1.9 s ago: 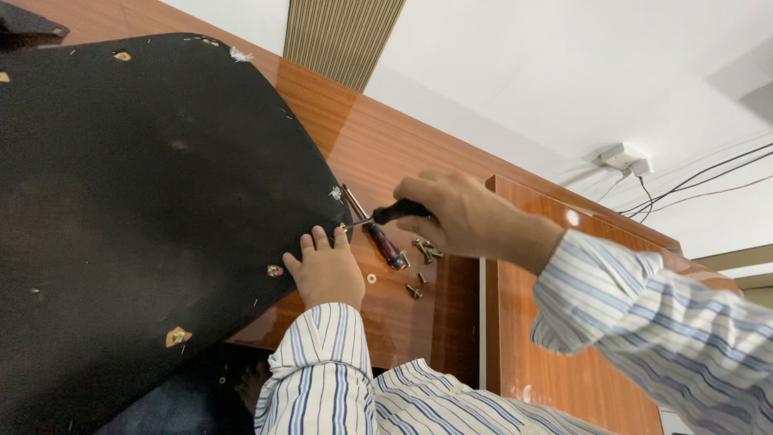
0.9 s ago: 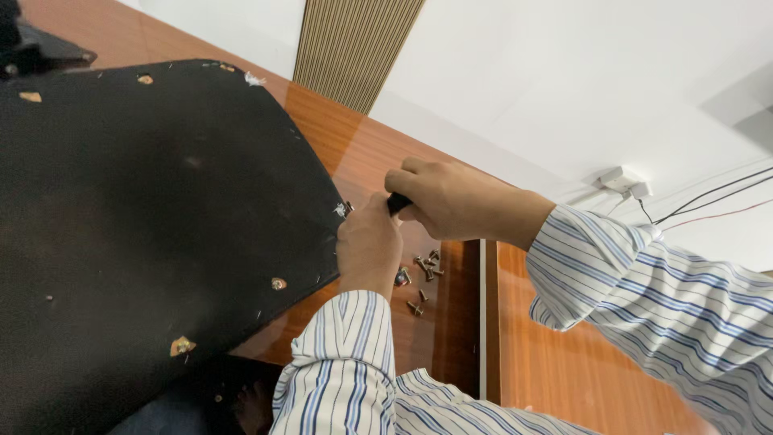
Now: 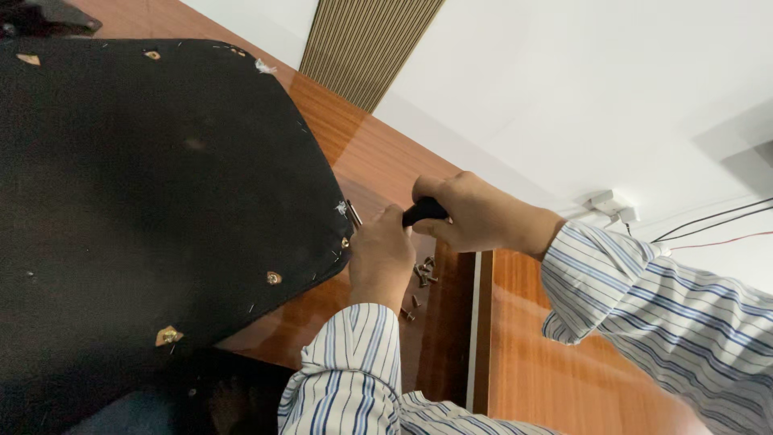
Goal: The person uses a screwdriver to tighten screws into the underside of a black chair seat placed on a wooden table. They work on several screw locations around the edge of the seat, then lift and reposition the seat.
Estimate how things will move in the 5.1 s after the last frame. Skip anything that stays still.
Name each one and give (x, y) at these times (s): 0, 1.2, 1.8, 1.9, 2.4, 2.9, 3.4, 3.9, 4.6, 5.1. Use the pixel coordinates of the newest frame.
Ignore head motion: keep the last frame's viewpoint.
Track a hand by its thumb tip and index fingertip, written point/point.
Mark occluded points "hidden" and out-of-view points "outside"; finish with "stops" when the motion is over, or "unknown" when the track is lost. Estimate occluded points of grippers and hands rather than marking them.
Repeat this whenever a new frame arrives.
black-handled screwdriver: (413, 215) (397, 218) (396, 215) (397, 211) (403, 209) (395, 209) (396, 208) (401, 208) (402, 214) (398, 224)
left hand: (404, 222)/(397, 223) (374, 227)/(370, 213) (373, 232)/(372, 217) (399, 220)/(386, 209) (403, 213)/(387, 212) (395, 213)/(388, 211) (394, 213)/(383, 216) (392, 218)/(386, 213) (395, 226)/(388, 219) (391, 258)/(371, 215)
right hand: (416, 230)/(420, 208) (409, 203)/(426, 207) (401, 203)/(421, 204) (400, 196)/(419, 201) (410, 223)/(423, 206) (390, 200)/(415, 205) (398, 223)/(409, 203) (393, 205)/(413, 194) (405, 199)/(424, 209) (420, 237)/(423, 214)

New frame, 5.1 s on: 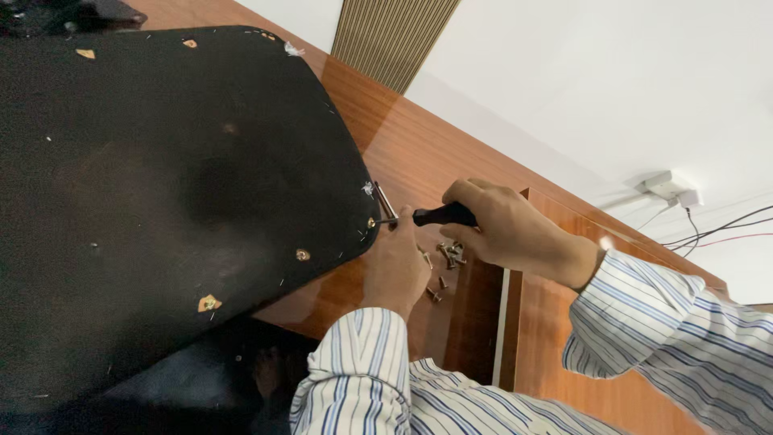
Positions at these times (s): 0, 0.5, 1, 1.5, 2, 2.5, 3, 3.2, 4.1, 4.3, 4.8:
black-handled screwdriver: (426, 216) (426, 215) (421, 223) (421, 200) (422, 192) (431, 203) (436, 201) (427, 203) (412, 201) (412, 204) (440, 202)
left hand: (418, 249)/(399, 205) (421, 255)/(398, 208) (422, 257)/(399, 220) (422, 206)/(406, 205) (423, 197)/(408, 204) (419, 213)/(411, 213) (430, 213)/(417, 215) (396, 232)/(388, 224) (394, 271)/(376, 245) (384, 256)/(378, 246) (385, 276)/(379, 262)
right hand: (448, 230)/(452, 207) (445, 232)/(447, 204) (443, 246)/(437, 223) (421, 217)/(425, 197) (418, 180)/(433, 189) (432, 221)/(444, 200) (435, 187)/(454, 198) (439, 193)/(458, 194) (422, 216)/(432, 198) (424, 205)/(438, 197) (457, 189)/(469, 199)

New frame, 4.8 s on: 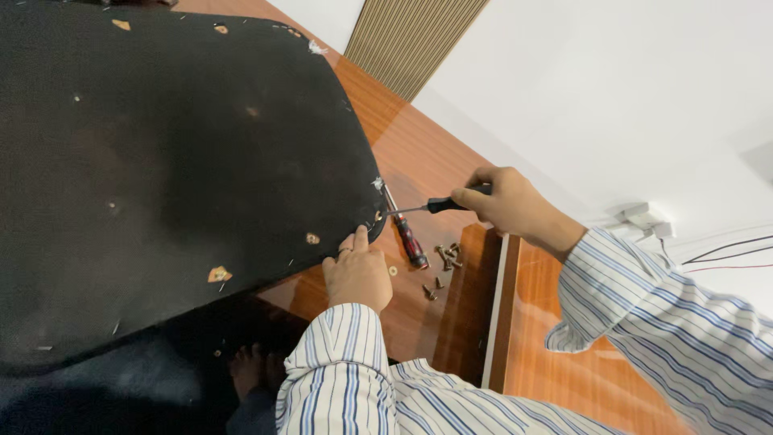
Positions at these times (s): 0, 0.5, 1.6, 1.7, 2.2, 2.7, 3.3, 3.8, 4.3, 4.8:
black chair seat: (181, 169) (166, 172) (214, 179) (219, 186) (223, 194) (220, 199) (236, 204) (247, 215) (245, 227) (239, 214)
black-handled screwdriver: (440, 204) (400, 280) (397, 215) (402, 221) (387, 243) (395, 228) (404, 240) (411, 220) (413, 210) (427, 213)
left hand: (380, 274)/(374, 261) (320, 294)/(320, 281) (203, 287)/(126, 321) (207, 284)/(127, 318) (197, 301)/(151, 335) (147, 308)/(113, 335) (71, 262)/outside (87, 321)/(7, 338) (115, 365)/(43, 400) (150, 353)/(86, 405)
right hand: (457, 192)/(468, 205) (417, 296)/(413, 304) (383, 238)/(388, 240) (385, 240)/(391, 240) (362, 260)/(372, 245) (379, 251)/(391, 233) (384, 262)/(393, 247) (397, 228)/(401, 244) (402, 224)/(407, 234) (416, 235)/(418, 230)

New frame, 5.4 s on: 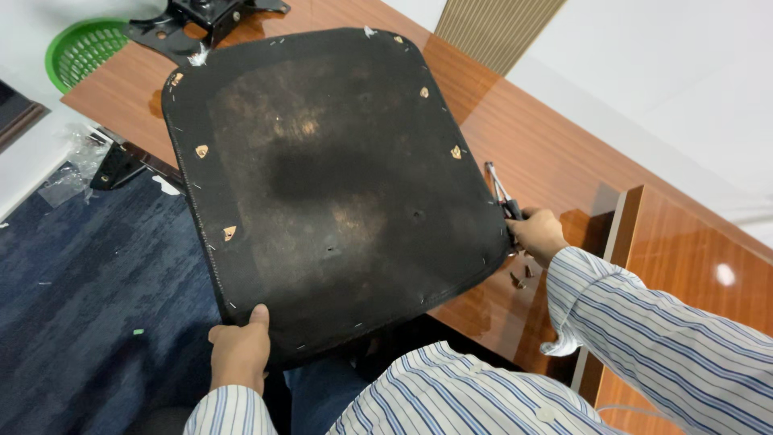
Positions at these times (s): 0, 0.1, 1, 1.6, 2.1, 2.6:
black chair seat: (329, 191) (330, 190) (349, 158) (337, 142) (343, 140) (350, 132)
black-handled screwdriver: (512, 208) (517, 212) (477, 251) (472, 223) (464, 244) (457, 264)
left hand: (261, 307)/(221, 336) (261, 307)/(224, 336) (325, 252)/(283, 270) (330, 232)/(295, 256) (338, 235)/(303, 250) (260, 177)/(254, 188)
right hand: (505, 221)/(512, 227) (509, 224)/(515, 229) (463, 268)/(467, 259) (457, 240)/(485, 211) (448, 272)/(472, 223) (440, 295)/(465, 247)

